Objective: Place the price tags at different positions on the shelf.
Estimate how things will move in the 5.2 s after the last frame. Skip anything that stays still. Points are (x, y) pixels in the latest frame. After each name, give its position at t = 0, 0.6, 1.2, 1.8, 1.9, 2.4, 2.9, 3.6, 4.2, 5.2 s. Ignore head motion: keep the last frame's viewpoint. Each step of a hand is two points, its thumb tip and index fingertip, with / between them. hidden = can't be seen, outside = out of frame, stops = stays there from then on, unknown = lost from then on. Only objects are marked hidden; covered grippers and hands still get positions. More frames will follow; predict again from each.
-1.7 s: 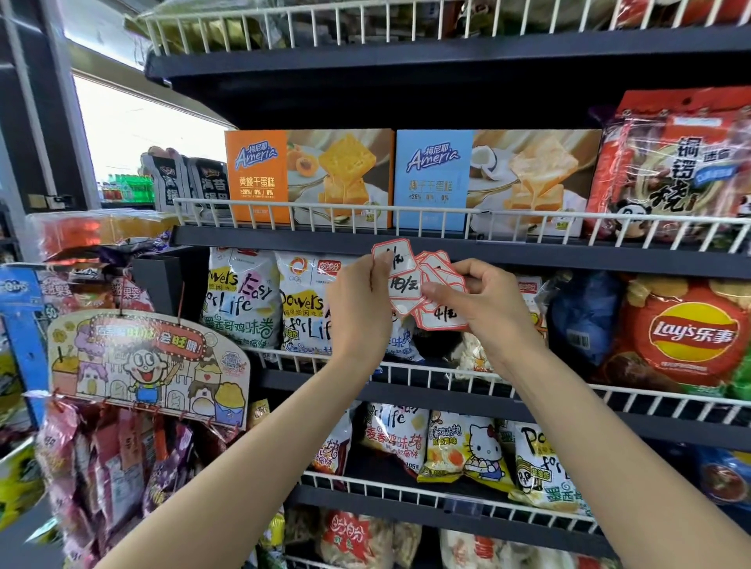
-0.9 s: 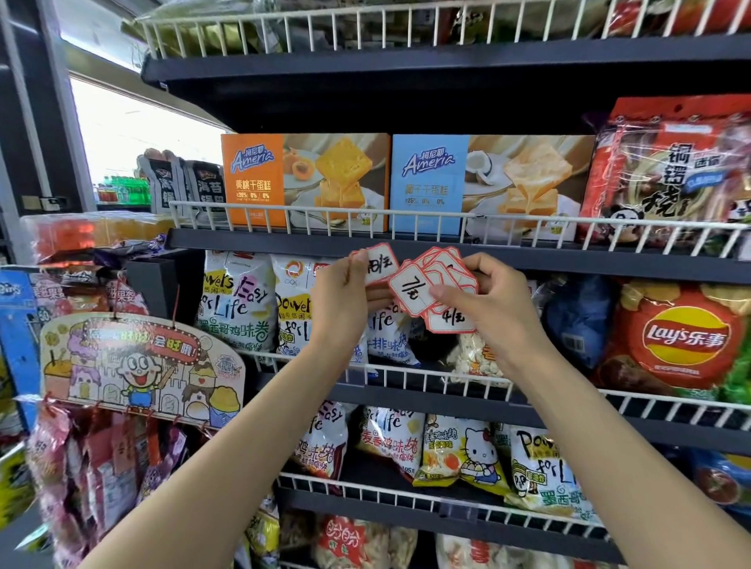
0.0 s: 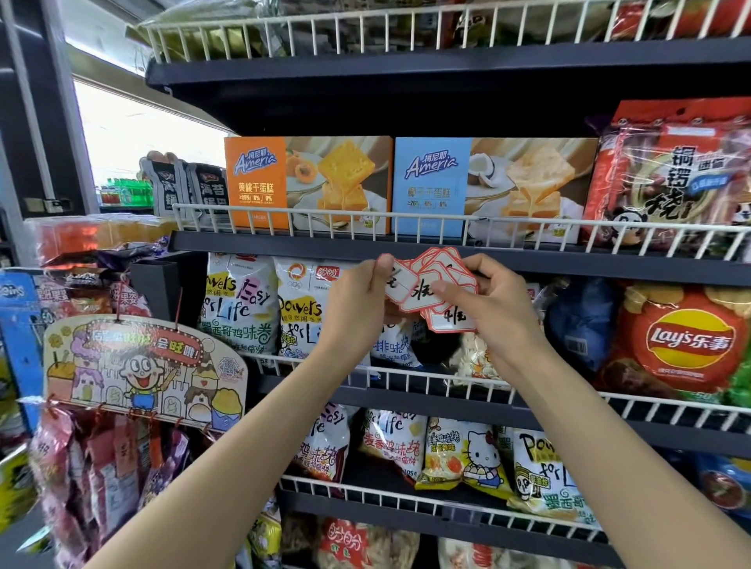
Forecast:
stack of red-bordered price tags: (434, 289) (434, 287) (427, 294) (436, 289) (449, 285) (488, 261) (488, 271) (479, 287) (479, 282) (460, 293)
20 yuan price tag: hidden hidden hidden (461, 277) (481, 278) (533, 229) (514, 206) (499, 235) stops
left hand: (388, 249)/(391, 289) (396, 266)/(399, 274) (412, 281)/(408, 278) (434, 278)/(428, 268) (447, 275)/(444, 266) (491, 252)/(472, 229) (491, 263)/(479, 226) (485, 276)/(479, 232) (489, 272)/(482, 228) (462, 282)/(454, 273)
right hand: (429, 282)/(444, 269) (437, 275)/(440, 267) (433, 279)/(440, 262) (461, 270)/(464, 273) (484, 267)/(484, 271) (545, 220)/(535, 214) (527, 191)/(515, 191) (517, 210)/(515, 213) (538, 252)/(522, 235) (471, 293)/(481, 295)

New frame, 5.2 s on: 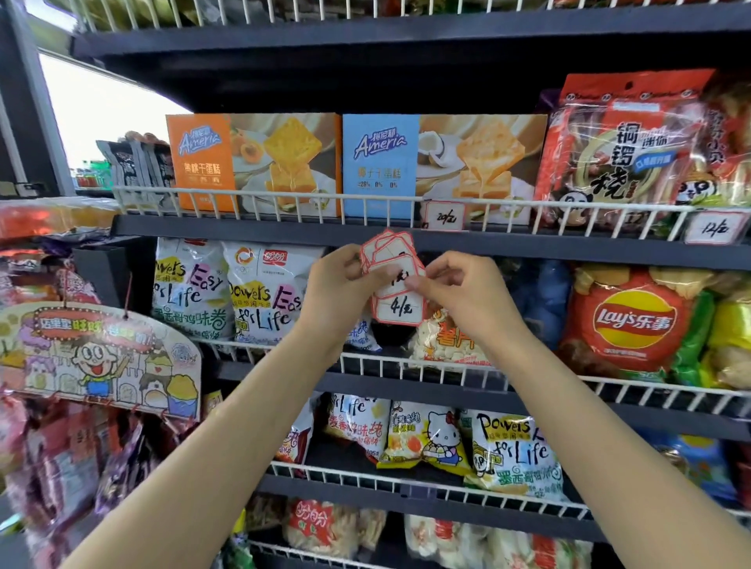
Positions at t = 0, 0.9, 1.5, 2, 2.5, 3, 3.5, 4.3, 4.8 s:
stack of red-bordered price tags: (395, 277) (310, 372) (271, 362) (282, 342) (235, 333) (207, 329) (299, 326) (572, 363) (601, 375)
5 yuan price tag: hidden (322, 376) (327, 356) (315, 366) (295, 354) (258, 358) (341, 359) (635, 415) (643, 416)
left hand: (396, 266)/(391, 257) (314, 376)/(325, 366) (275, 364)/(283, 349) (295, 348)/(298, 337) (252, 343)/(247, 334) (233, 344)/(228, 328) (320, 347)/(325, 326) (598, 380)/(593, 360) (622, 382)/(625, 372)
right hand: (405, 277)/(417, 279) (334, 379)/(333, 367) (334, 368)/(335, 367) (322, 377)/(331, 365) (295, 366)/(302, 347) (258, 370)/(261, 358) (348, 364)/(340, 357) (643, 419)/(640, 408) (651, 421)/(648, 403)

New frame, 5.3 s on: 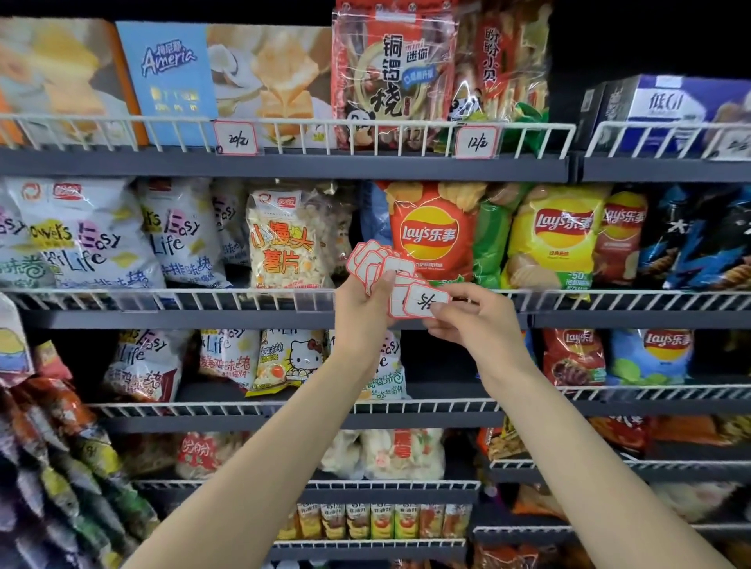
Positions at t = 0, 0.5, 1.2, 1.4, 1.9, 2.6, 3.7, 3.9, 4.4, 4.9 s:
stack of red-bordered price tags: (383, 273) (423, 275) (500, 313) (515, 318) (534, 319) (527, 311) (515, 323) stops
5 yuan price tag: (426, 302) (469, 300) (568, 296) (558, 292) (566, 282) (561, 296) (540, 300) stops
left hand: (390, 270)/(400, 266) (429, 270)/(436, 264) (500, 303)/(495, 307) (519, 311)/(519, 316) (535, 311)/(541, 315) (531, 306)/(538, 306) (522, 318)/(522, 316) (523, 319)/(520, 315) (527, 320)/(527, 315) (528, 319)/(529, 314)
right hand: (433, 306)/(432, 290) (476, 306)/(475, 296) (573, 304)/(574, 288) (570, 288)/(556, 283) (572, 272)/(563, 273) (572, 288)/(556, 300) (548, 294)/(536, 290) (549, 304)/(541, 294) (559, 293)/(536, 279) (558, 302)/(542, 285)

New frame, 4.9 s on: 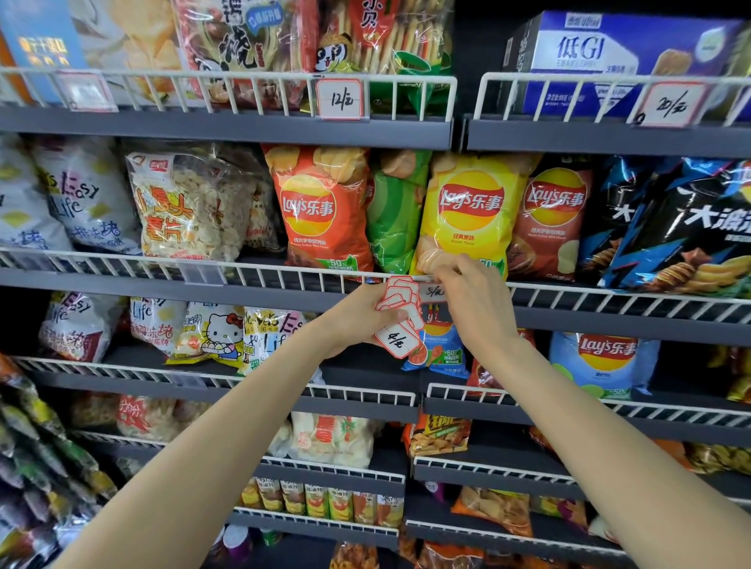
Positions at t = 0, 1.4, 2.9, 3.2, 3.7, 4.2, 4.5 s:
stack of red-bordered price tags: (399, 316) (414, 277) (598, 308) (599, 335) (539, 389) (541, 421) (543, 424)
5 yuan price tag: hidden hidden (636, 317) (640, 337) (612, 392) (569, 398) (568, 391)
left hand: (409, 310)/(413, 304) (416, 280)/(429, 267) (600, 305)/(608, 303) (603, 332)/(614, 327) (540, 385)/(538, 386) (540, 421)/(545, 419) (544, 424)/(544, 419)
right hand: (458, 293)/(444, 272) (428, 292)/(443, 286) (633, 324)/(649, 345) (644, 345)/(636, 353) (625, 394)/(623, 384) (577, 396)/(575, 397) (582, 388)/(574, 387)

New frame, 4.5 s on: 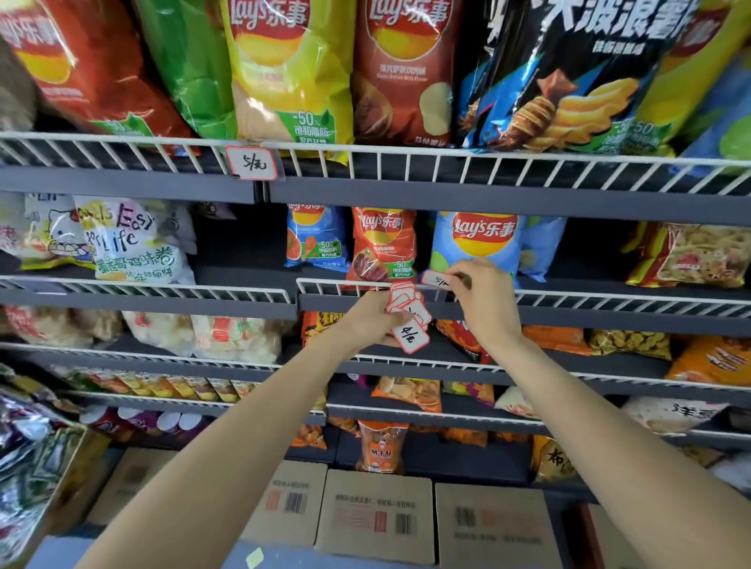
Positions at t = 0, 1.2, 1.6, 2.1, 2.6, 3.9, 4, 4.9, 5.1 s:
stack of red-bordered price tags: (408, 316) (389, 322) (391, 322) (390, 320) (382, 300) outside outside outside outside
5 yuan price tag: (438, 280) (421, 295) (421, 296) (420, 296) hidden hidden hidden hidden hidden
5 yuan price tag: (255, 557) (255, 557) (255, 557) (255, 557) (255, 557) (255, 557) (255, 557) outside outside
left hand: (407, 316)/(413, 310) (391, 318)/(391, 314) (391, 319)/(393, 311) (390, 317)/(392, 311) (379, 293)/(380, 289) outside outside outside outside
right hand: (451, 277)/(446, 275) (442, 302)/(437, 294) (457, 325)/(440, 289) (462, 337)/(448, 314) (404, 300)/(399, 293) outside outside outside outside

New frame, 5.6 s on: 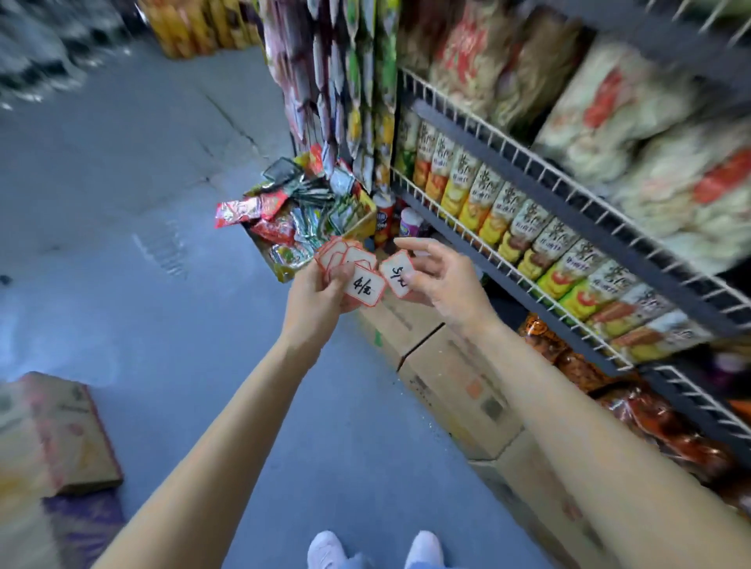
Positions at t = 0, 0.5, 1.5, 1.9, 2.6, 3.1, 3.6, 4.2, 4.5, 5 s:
stack of red-bordered price tags: (351, 271) outside outside outside outside outside outside outside outside outside
5 yuan price tag: (398, 273) outside outside outside hidden hidden hidden hidden hidden hidden
left hand: (348, 262)/(361, 259) outside outside outside outside outside outside outside outside outside
right hand: (403, 275)/(392, 247) outside outside outside outside outside outside outside outside outside

